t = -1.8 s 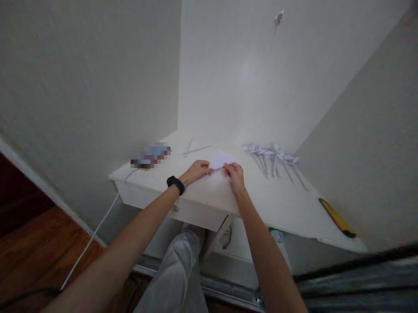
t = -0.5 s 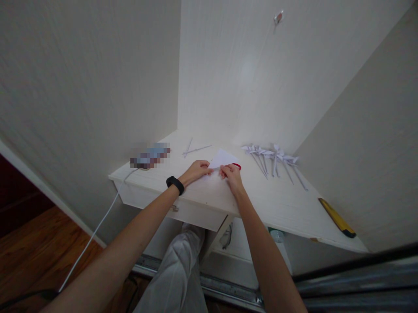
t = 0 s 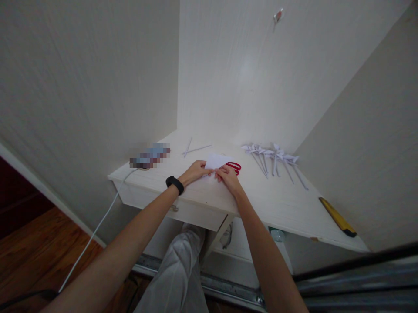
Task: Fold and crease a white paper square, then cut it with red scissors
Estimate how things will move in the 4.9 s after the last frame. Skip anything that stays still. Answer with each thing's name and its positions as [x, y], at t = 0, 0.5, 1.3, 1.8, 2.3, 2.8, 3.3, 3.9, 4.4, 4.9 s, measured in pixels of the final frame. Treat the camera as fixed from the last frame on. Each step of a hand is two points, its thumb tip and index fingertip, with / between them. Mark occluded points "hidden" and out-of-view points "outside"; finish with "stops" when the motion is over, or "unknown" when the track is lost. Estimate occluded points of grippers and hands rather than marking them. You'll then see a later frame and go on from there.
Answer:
right hand: [214, 168]/[213, 169] [219, 164]/[218, 165] [222, 163]/[220, 164] [218, 165]/[216, 166] [215, 167]/[214, 168] unknown

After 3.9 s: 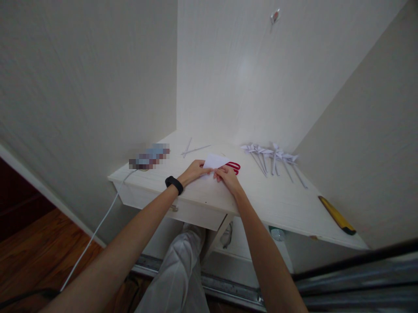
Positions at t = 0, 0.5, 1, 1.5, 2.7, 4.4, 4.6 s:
left hand: [213, 168]/[212, 168] [212, 168]/[212, 168] [211, 168]/[211, 167] [211, 167]/[211, 167] [212, 168]/[212, 167] [211, 160]/[213, 159] [211, 159]/[213, 159]
right hand: [213, 167]/[212, 169] [218, 164]/[216, 165] [223, 162]/[221, 162] [217, 165]/[215, 165] [219, 163]/[218, 163] stops

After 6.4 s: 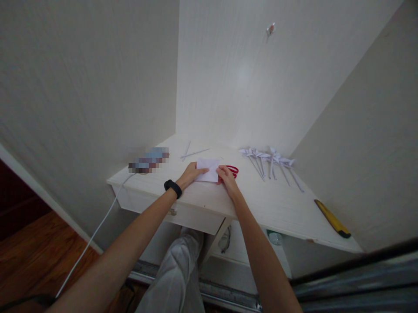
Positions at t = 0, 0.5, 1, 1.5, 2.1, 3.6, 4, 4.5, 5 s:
white paper square: [208, 170] [211, 170] [210, 167] [208, 169] [211, 173] [211, 169] [214, 170] stops
left hand: [208, 166]/[209, 165] [207, 164]/[209, 164] [205, 161]/[207, 160] [202, 156]/[207, 159] [207, 162]/[207, 156] [212, 168]/[214, 167] [212, 170]/[213, 170] [209, 168]/[210, 168] [209, 168]/[210, 168]

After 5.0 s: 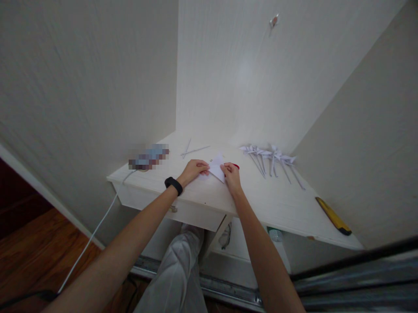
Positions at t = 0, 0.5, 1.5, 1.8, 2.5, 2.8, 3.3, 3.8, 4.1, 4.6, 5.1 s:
white paper square: [217, 169] [217, 169] [219, 173] [219, 175] [220, 177] [221, 178] [221, 179] [217, 169] [215, 166] stops
left hand: [210, 166]/[210, 165] [209, 165]/[210, 164] [212, 169]/[213, 167] [213, 170]/[214, 169] [214, 172]/[215, 171] [214, 174]/[215, 173] [214, 174]/[215, 173] [210, 165]/[210, 164] unknown

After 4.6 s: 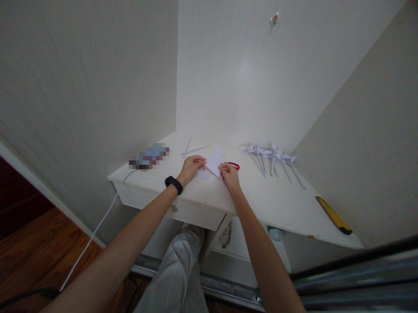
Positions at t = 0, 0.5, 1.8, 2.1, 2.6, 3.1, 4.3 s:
white paper square: [214, 163] [214, 163] [207, 171] [208, 172] [205, 168] [206, 167] [207, 183]
left hand: [207, 160]/[207, 159] [208, 160]/[207, 158] [211, 167]/[212, 167] [212, 167]/[212, 166] [208, 161]/[208, 161] [206, 157]/[206, 156] [214, 168]/[214, 168]

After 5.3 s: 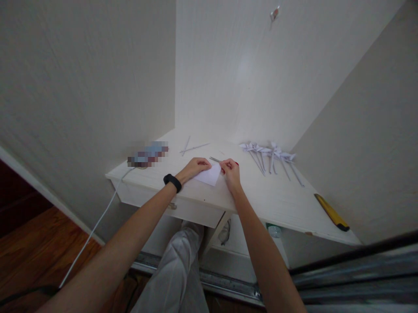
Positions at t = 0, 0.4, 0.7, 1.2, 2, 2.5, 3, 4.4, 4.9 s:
white paper square: [210, 175] [211, 173] [214, 172] [217, 169] [223, 168] [221, 168] [217, 168] [214, 164] [213, 166]
right hand: [220, 161]/[219, 161] [216, 162]/[215, 161] [219, 161]/[218, 160] [226, 159]/[224, 159] [234, 158]/[233, 158] [229, 159]/[228, 158] [224, 160]/[223, 159] [217, 162]/[216, 160] [216, 164]/[215, 162]

